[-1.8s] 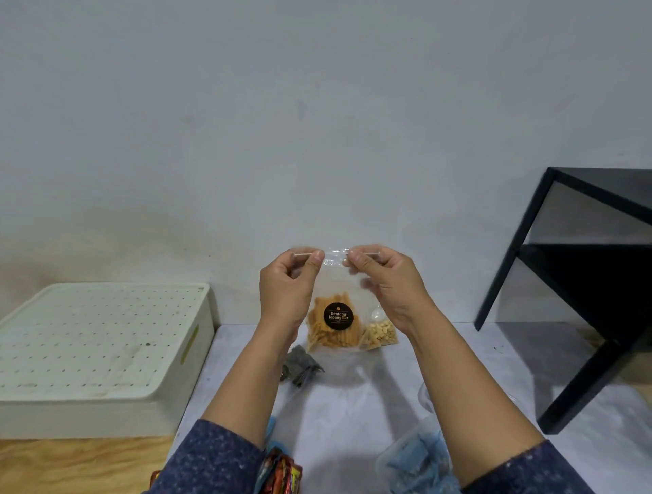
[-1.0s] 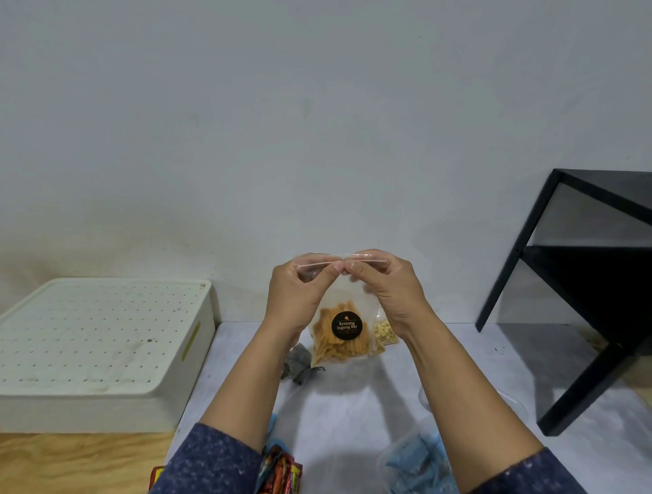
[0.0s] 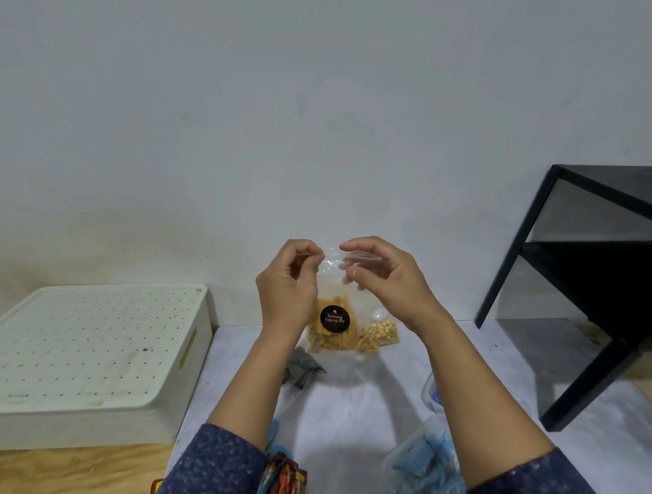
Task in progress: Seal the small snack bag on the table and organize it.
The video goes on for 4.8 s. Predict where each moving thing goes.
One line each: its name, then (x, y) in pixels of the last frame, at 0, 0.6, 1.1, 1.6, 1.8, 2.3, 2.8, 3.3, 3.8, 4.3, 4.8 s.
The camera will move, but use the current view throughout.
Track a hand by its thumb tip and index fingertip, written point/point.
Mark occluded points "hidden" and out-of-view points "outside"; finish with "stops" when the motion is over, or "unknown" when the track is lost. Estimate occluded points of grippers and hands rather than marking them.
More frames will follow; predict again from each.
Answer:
zip bag of orange snack sticks: (339, 313) (350, 332) (381, 345) (384, 335) (384, 333) (385, 341) stops
zip bag of dark spiral snacks: (302, 369) (302, 369) (302, 369) (302, 369) (302, 369) (302, 369) (288, 375) (282, 355) (324, 295) (338, 285) (341, 294)
left hand: (316, 254)/(323, 256) (344, 307)/(345, 291) (372, 330)/(378, 317) (379, 318)/(372, 298) (364, 321)/(358, 300) (294, 351)/(285, 326) (266, 398)/(265, 372) (267, 311)/(270, 319) (292, 246)/(292, 239) (309, 226)/(310, 229) (315, 235)/(319, 238)
right hand: (347, 271)/(340, 250) (361, 303)/(358, 293) (395, 324)/(388, 316) (401, 309)/(393, 296) (397, 308)/(393, 285) (334, 355)/(344, 332) (291, 417)/(279, 381) (300, 337)/(293, 333) (349, 251)/(340, 248) (383, 234)/(382, 234) (376, 241)/(375, 242)

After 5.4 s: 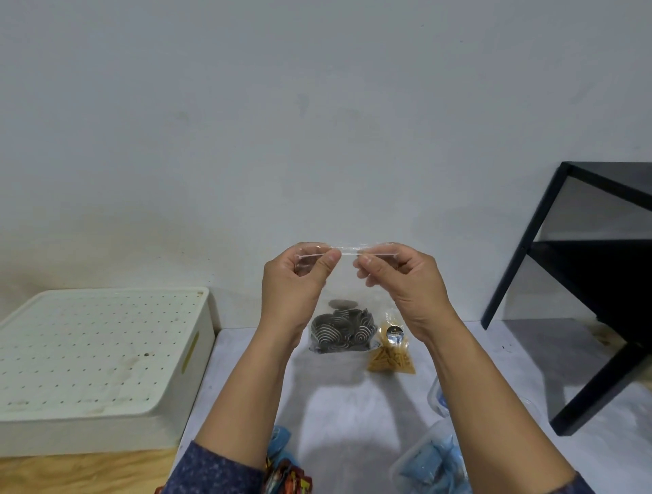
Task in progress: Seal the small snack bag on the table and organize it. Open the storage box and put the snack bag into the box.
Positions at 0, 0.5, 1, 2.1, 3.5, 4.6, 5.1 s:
zip bag of dark spiral snacks: (343, 311) (345, 321) (340, 315) (329, 328) (347, 346) (348, 338) (348, 338)
white perforated box lid: (97, 350) (97, 350) (97, 350) (97, 350) (97, 350) (97, 350) (107, 341)
left hand: (337, 250)/(335, 253) (348, 261)/(348, 257) (337, 254)/(324, 225) (296, 258)/(299, 259) (332, 339)/(343, 316) (101, 438)/(59, 425) (111, 407)/(68, 397)
right hand: (360, 258)/(360, 255) (350, 265)/(350, 265) (350, 257)/(353, 240) (327, 307)/(310, 285) (371, 324)/(355, 320) (206, 402)/(219, 361) (154, 381)/(165, 353)

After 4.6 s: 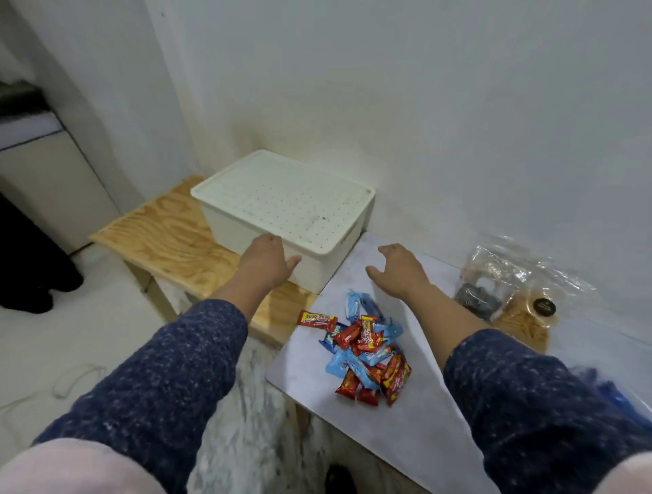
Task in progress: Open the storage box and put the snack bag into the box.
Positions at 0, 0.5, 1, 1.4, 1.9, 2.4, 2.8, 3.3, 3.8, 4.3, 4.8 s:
white perforated box lid: (285, 199) (288, 202) (291, 194) (285, 192) (254, 155) (128, 172) (125, 204) (172, 231) (168, 221) stops
left hand: (300, 252)/(276, 233) (300, 240)/(276, 222) (302, 218)/(278, 215) (301, 214)/(283, 209) (259, 212)/(226, 188) (124, 235)/(65, 211) (119, 245)/(71, 231) (160, 251)/(141, 244) (124, 236)/(117, 217) (146, 219)/(148, 198) (288, 227)/(287, 198)
right hand: (368, 265)/(381, 243) (329, 237)/(337, 223) (325, 217)/(339, 209) (323, 223)/(336, 193) (282, 214)/(291, 178) (144, 231)/(154, 191) (133, 241)/(147, 210) (185, 252)/(200, 237) (165, 245)/(183, 225) (192, 239)/(222, 221) (348, 278)/(387, 259)

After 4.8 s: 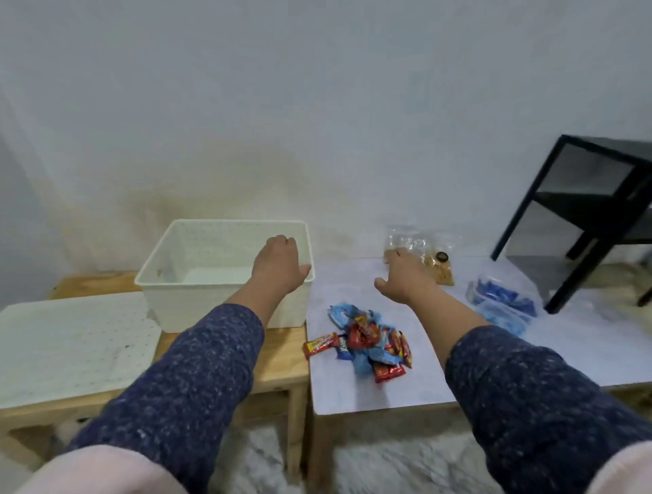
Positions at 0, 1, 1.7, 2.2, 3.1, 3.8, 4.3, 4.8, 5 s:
zip bag of orange snack sticks: (439, 262) (439, 262) (439, 265) (430, 248) (287, 220) (281, 252) stops
zip bag of dark spiral snacks: (409, 265) (409, 265) (406, 271) (395, 248) (253, 231) (251, 262) stops
left hand: (309, 261)/(289, 240) (424, 255)/(415, 238) (413, 255)/(409, 243) (401, 236)/(401, 226) (251, 210)/(253, 199) (254, 243)/(257, 236) (255, 222)/(243, 209) (296, 191)/(271, 181) (321, 184)/(295, 174)
right hand: (377, 276)/(390, 253) (467, 261)/(471, 247) (443, 258)/(437, 246) (433, 238)/(425, 229) (289, 211)/(284, 199) (283, 242)/(276, 237) (299, 215)/(307, 205) (363, 197)/(378, 186) (391, 197)/(405, 187)

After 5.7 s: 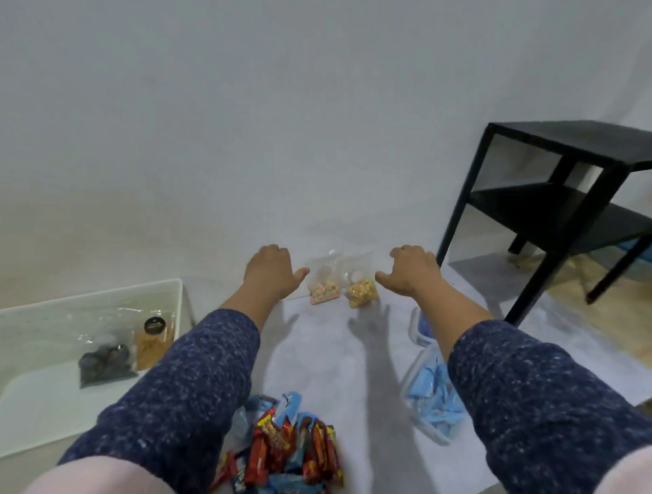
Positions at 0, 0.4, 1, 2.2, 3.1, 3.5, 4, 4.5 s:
small bag of pastel snacks: (324, 283) (324, 283) (333, 291) (88, 352) (115, 382) stops
small bag of yellow nuts: (360, 285) (362, 280) (360, 291) (132, 344) (151, 364) stops
left hand: (307, 265)/(281, 255) (333, 276)/(319, 266) (330, 290)/(323, 272) (76, 346)/(78, 323) (87, 305)/(67, 293) (143, 256)/(116, 241) (334, 284)/(309, 256) (438, 343)/(420, 316)
right hand: (378, 270)/(394, 254) (376, 275)/(371, 264) (358, 281)/(354, 273) (146, 327)/(122, 325) (141, 298)/(165, 275) (216, 259)/(245, 236) (411, 298)/(436, 286) (498, 368)/(512, 344)

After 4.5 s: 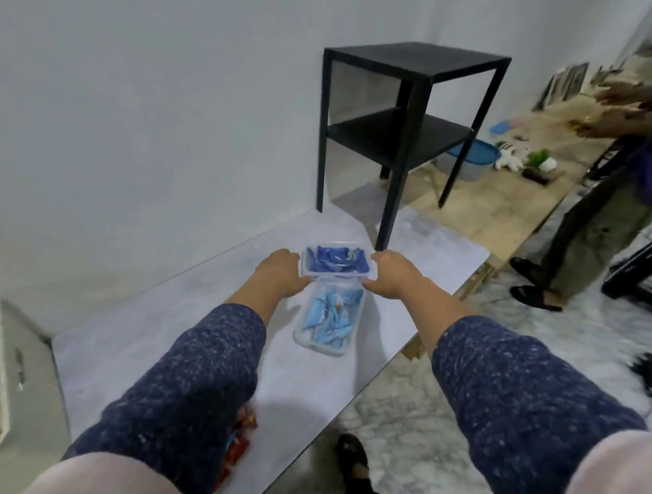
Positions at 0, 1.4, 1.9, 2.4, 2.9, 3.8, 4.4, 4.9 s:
clear tub of dark blue packets: (337, 261) (334, 243) (333, 298) (330, 316) (196, 298) outside outside outside
clear tub of light blue packets: (331, 318) (331, 318) (331, 318) (331, 348) (210, 333) outside outside outside
left hand: (312, 275)/(296, 256) (324, 241)/(319, 229) (326, 299)/(321, 277) (329, 320)/(314, 292) (192, 306)/(162, 270) outside outside outside
right hand: (363, 280)/(375, 257) (333, 247)/(340, 222) (332, 309)/(346, 273) (331, 335)/(340, 289) (205, 321)/(202, 254) outside outside outside

